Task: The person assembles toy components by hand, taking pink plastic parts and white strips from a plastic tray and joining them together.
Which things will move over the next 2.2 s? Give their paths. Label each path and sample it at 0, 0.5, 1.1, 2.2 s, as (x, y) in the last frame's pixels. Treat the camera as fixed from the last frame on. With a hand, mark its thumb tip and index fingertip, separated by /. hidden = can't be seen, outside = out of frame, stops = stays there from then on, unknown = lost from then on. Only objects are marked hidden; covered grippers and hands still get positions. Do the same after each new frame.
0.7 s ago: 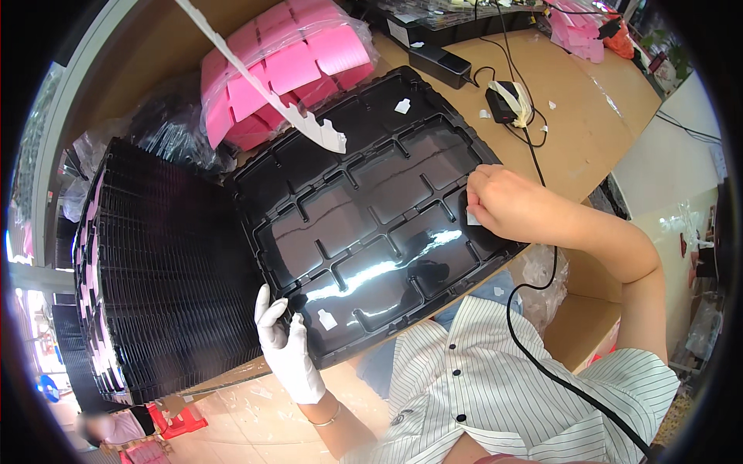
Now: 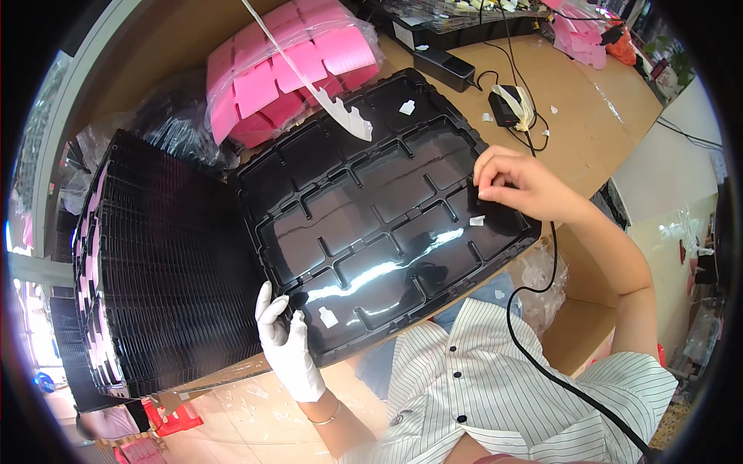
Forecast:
right hand: (483, 199)/(487, 191) (480, 214)/(484, 203) (475, 207)/(479, 200) (457, 88)/(446, 88)

